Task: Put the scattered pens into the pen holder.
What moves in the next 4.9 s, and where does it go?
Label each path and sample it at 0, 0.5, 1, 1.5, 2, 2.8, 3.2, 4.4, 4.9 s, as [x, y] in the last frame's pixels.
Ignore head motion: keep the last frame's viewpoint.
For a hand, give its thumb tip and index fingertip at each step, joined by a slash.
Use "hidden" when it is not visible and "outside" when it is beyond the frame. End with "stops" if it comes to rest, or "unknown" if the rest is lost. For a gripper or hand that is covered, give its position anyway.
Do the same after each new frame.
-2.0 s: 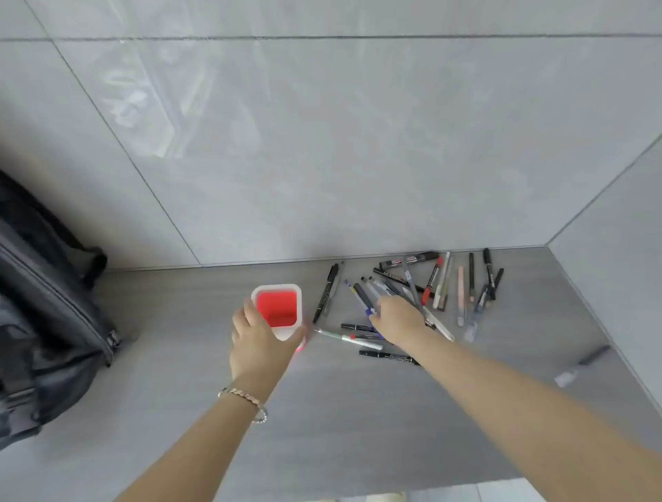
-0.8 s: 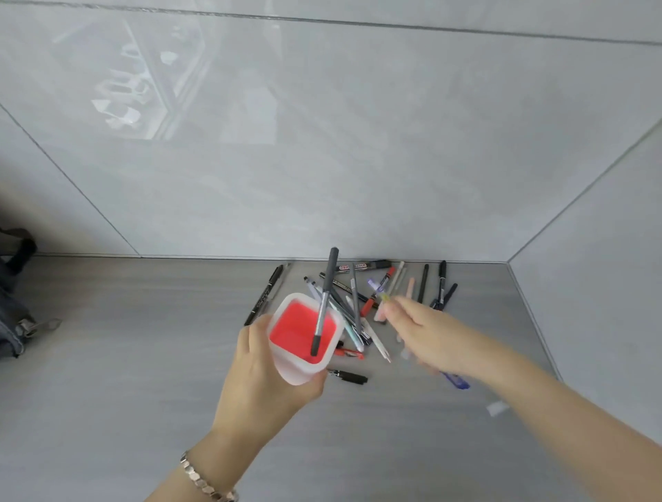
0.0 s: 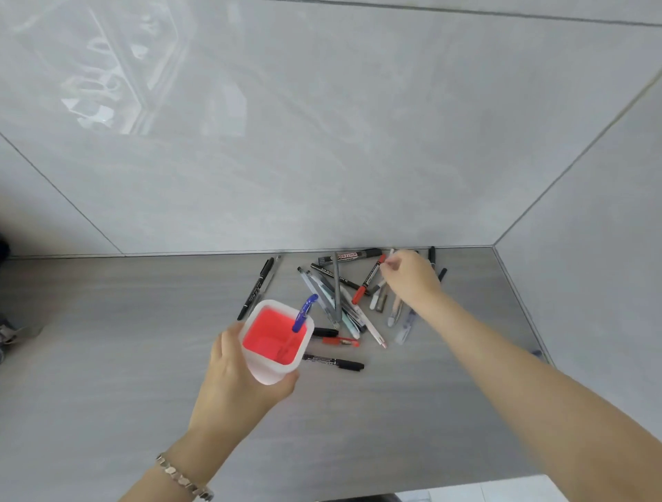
white pen holder with red interior: [275, 341] [260, 306] [261, 292] [247, 312] [270, 342] [219, 357] [264, 357] [372, 342] [331, 353]
dark gray capped pen: [414, 267] [414, 267] [397, 260] [355, 273] [309, 306] [337, 331] stops
red-capped marker: [368, 279] [368, 279] [368, 279] [370, 272] [290, 313] [333, 322] stops
black marker and red pen bunch: [333, 336] [333, 336] [333, 336] [333, 336] [333, 339] [332, 343] [287, 357] [340, 332] [340, 332]
black marker and white pen bunch: [334, 362] [334, 362] [334, 362] [334, 362] [334, 362] [334, 362] [334, 362] [303, 342] [229, 316]
left hand: [299, 372]/[255, 321] [283, 334]/[243, 291] [286, 322]/[247, 278] [270, 343]/[232, 296] [306, 385]/[271, 321] [246, 386]/[201, 344] [292, 391]/[257, 340] [250, 387]/[268, 359] [239, 324]/[245, 326]
right hand: [386, 262]/[385, 268] [400, 279]/[415, 266] [394, 261]/[397, 274] [360, 279]/[369, 273] [274, 304]/[278, 291] [353, 364]/[338, 337] [285, 351]/[294, 349] [364, 379]/[388, 330] [326, 394]/[344, 334]

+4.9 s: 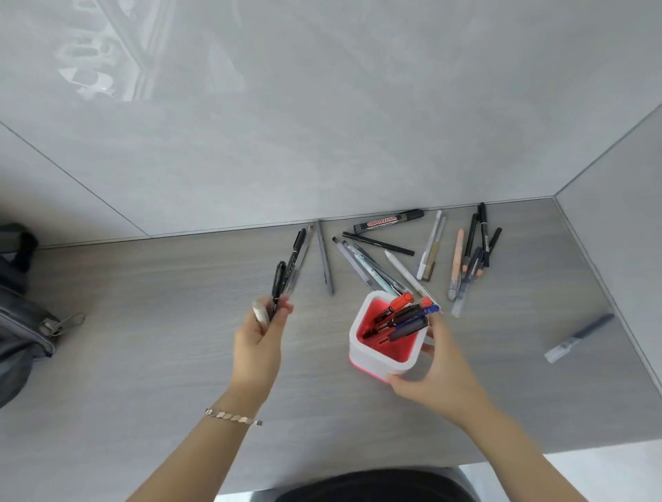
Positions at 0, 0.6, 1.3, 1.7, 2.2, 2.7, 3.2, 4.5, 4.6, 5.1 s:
white pen holder with red interior: [387, 336] [388, 342] [389, 342] [383, 319] [384, 318] [394, 326] [389, 323] [384, 319] stops
slim gray pen: [325, 257] [325, 257] [325, 257] [325, 257] [325, 257] [325, 257] [325, 257] [348, 253] [350, 254] [325, 232]
black marker and white pen bunch: [271, 300] [282, 318] [368, 327] stops
black marker and clear pen bunch: [297, 255] [297, 255] [297, 255] [297, 249] [299, 245] [402, 277] [378, 302] hidden hidden hidden
translucent gray gel pen: [355, 263] [355, 263] [355, 263] [355, 263] [355, 263] [355, 263] [355, 263] [358, 271] [356, 272] [321, 235]
left hand: [282, 308]/[290, 310] [299, 300]/[303, 289] [366, 320]/[372, 292] [297, 268]/[284, 260] [305, 244]/[319, 240] [406, 288]/[415, 259] [372, 300]/[375, 278] [345, 258]/[349, 251] [346, 261]/[346, 254] [350, 268]/[349, 262]
right hand: [385, 378]/[401, 316] [383, 382]/[403, 325] [379, 379]/[403, 316] [380, 357]/[396, 302] [377, 354]/[398, 301] [377, 354]/[399, 298] [375, 353]/[396, 296] [378, 354]/[395, 296] [378, 352]/[394, 296] [379, 355]/[396, 301]

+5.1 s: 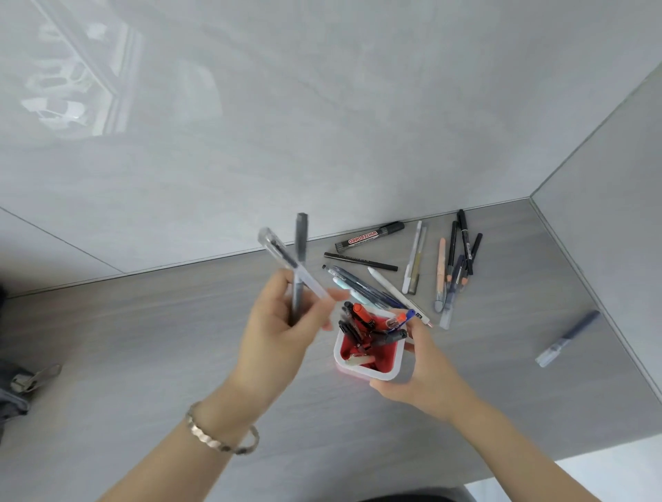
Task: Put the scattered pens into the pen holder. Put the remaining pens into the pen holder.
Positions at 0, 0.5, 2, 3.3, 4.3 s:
white pen holder with red interior: [369, 348] [371, 349] [399, 333] [345, 374] [354, 390]
slim gray pen: [299, 264] [324, 307] hidden hidden hidden
translucent gray gel pen: [296, 267] [340, 341] [383, 325] hidden hidden
bunch of black and dark gray pens: [362, 273] [362, 273] [362, 273] [260, 349] [314, 380]
left hand: [327, 300]/[325, 294] [362, 361]/[345, 309] [348, 273]/[350, 250] [283, 338]/[275, 322] [349, 373]/[326, 323]
right hand: [368, 382]/[380, 325] [367, 383]/[379, 321] [399, 377]/[414, 311] [349, 424]/[355, 354] [343, 431]/[359, 360]

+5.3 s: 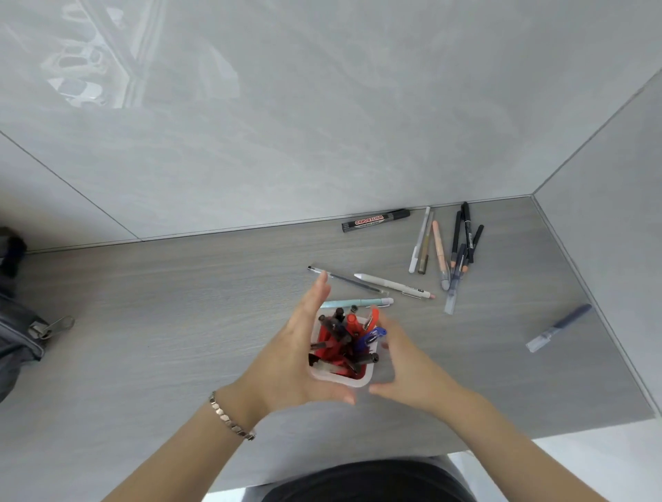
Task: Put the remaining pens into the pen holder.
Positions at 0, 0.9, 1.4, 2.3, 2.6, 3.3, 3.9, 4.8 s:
white pen holder with red interior: [343, 350] [279, 326] [308, 327] [297, 329] [278, 339] [313, 300] [323, 294] [332, 287]
white pen and clear pen bunch: [373, 284] [337, 273] [374, 272] [300, 328] [309, 317] [326, 296] [326, 296] hidden
light blue pen: [357, 303] [357, 303] [357, 303] [357, 303] [357, 303] [375, 282] [339, 281] hidden
black whiteboard marker: [375, 219] [375, 219] [375, 219] [375, 219] [375, 219] [375, 219] [375, 219] [402, 244]
left hand: [362, 393]/[325, 274] [299, 359]/[252, 280] [325, 330]/[301, 264] [316, 361]/[276, 282] [317, 350]/[280, 274] [328, 326]/[295, 260] [335, 316]/[308, 245] [327, 259]/[331, 267]
right hand: [363, 386]/[365, 310] [354, 283]/[354, 271] [390, 282]/[398, 298] [305, 287]/[305, 260] [249, 312]/[266, 271] [382, 286]/[379, 282] [336, 283]/[332, 254] [401, 249]/[400, 245]

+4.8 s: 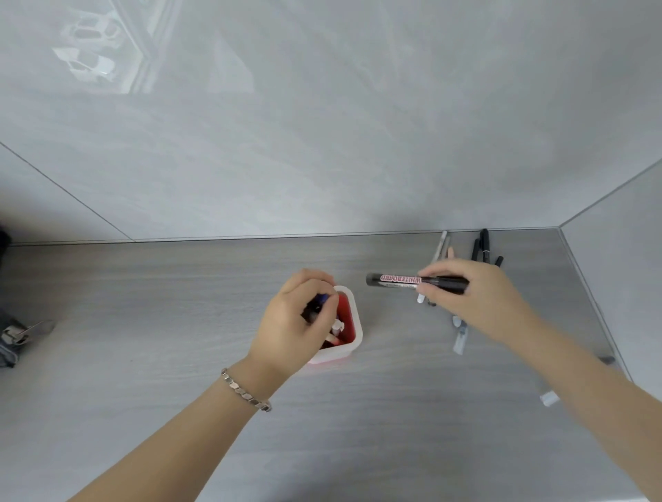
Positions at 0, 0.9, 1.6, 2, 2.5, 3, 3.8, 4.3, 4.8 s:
white pen holder with red interior: [335, 327] [331, 326] [326, 326] [326, 332] [317, 334] [340, 335] [385, 350] [355, 356] [339, 363]
black whiteboard marker: [417, 282] [350, 337] stops
white and gold pen pair: [439, 252] [439, 252] [434, 266] [384, 319] [353, 336] [328, 349] stops
dark blue pen with frosted cap: [551, 397] [551, 397] [551, 397] [551, 397] [551, 397] [551, 397] [545, 341] [487, 346] [487, 334]
dark pen with frosted cap: [461, 336] [461, 336] [461, 336] [461, 336] [461, 336] [461, 336] [461, 336] [511, 326] [494, 377]
left hand: [332, 296]/[336, 301] [340, 356]/[312, 276] [341, 355]/[313, 283] [337, 356]/[311, 282] [338, 355]/[313, 283] [356, 358]/[328, 282] [398, 374]/[394, 311] [374, 386]/[343, 300] [358, 392]/[336, 323]
right hand: [416, 289]/[415, 285] [423, 271]/[406, 248] [415, 256]/[407, 259] [355, 304]/[347, 315] [326, 310]/[324, 289] [464, 324]/[451, 322] [518, 350]/[516, 324] [492, 342]/[456, 328] [453, 298]/[468, 274]

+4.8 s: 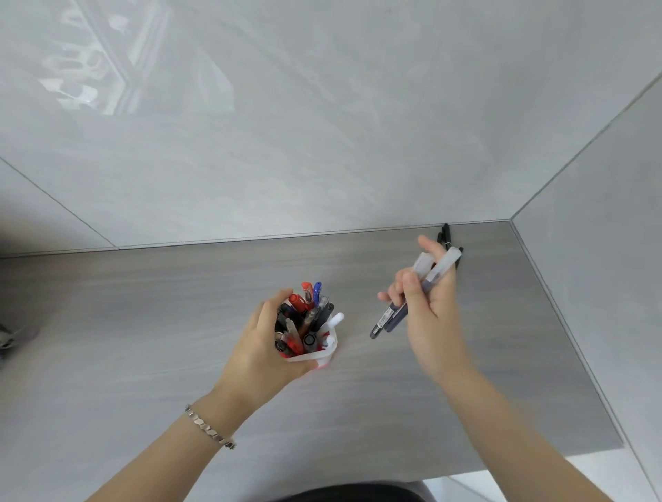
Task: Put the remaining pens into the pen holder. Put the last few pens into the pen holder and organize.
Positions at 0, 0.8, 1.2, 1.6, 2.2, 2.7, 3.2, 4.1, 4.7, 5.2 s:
white pen holder with red interior: [308, 335] [305, 341] [300, 341] [304, 337] [304, 335] [302, 339] [300, 340] [310, 344] [322, 337] [321, 331]
dark blue pen with frosted cap: [423, 290] [347, 303] [324, 309] [332, 322] stops
dark pen with frosted cap: [402, 295] [320, 305] [308, 321] [324, 308] stops
peach pen and black pencil bunch: [429, 269] [429, 269] [429, 269] [429, 269] [415, 258] [354, 323] [307, 319] [321, 337] hidden hidden
left hand: [327, 363]/[303, 298] [316, 333]/[315, 290] [317, 351]/[302, 282] [315, 361]/[303, 284] [317, 362]/[305, 284] [313, 361]/[277, 285] [314, 358]/[277, 284] [310, 346]/[283, 284] [338, 369]/[314, 279] [342, 373]/[320, 283]
right hand: [402, 270]/[410, 245] [330, 301]/[331, 280] [320, 309]/[319, 278] [363, 301]/[357, 289] [417, 282]/[416, 259] [356, 328]/[358, 333] [299, 285]/[305, 300] [324, 306]/[315, 285] [437, 266]/[440, 259] [439, 261]/[434, 264]

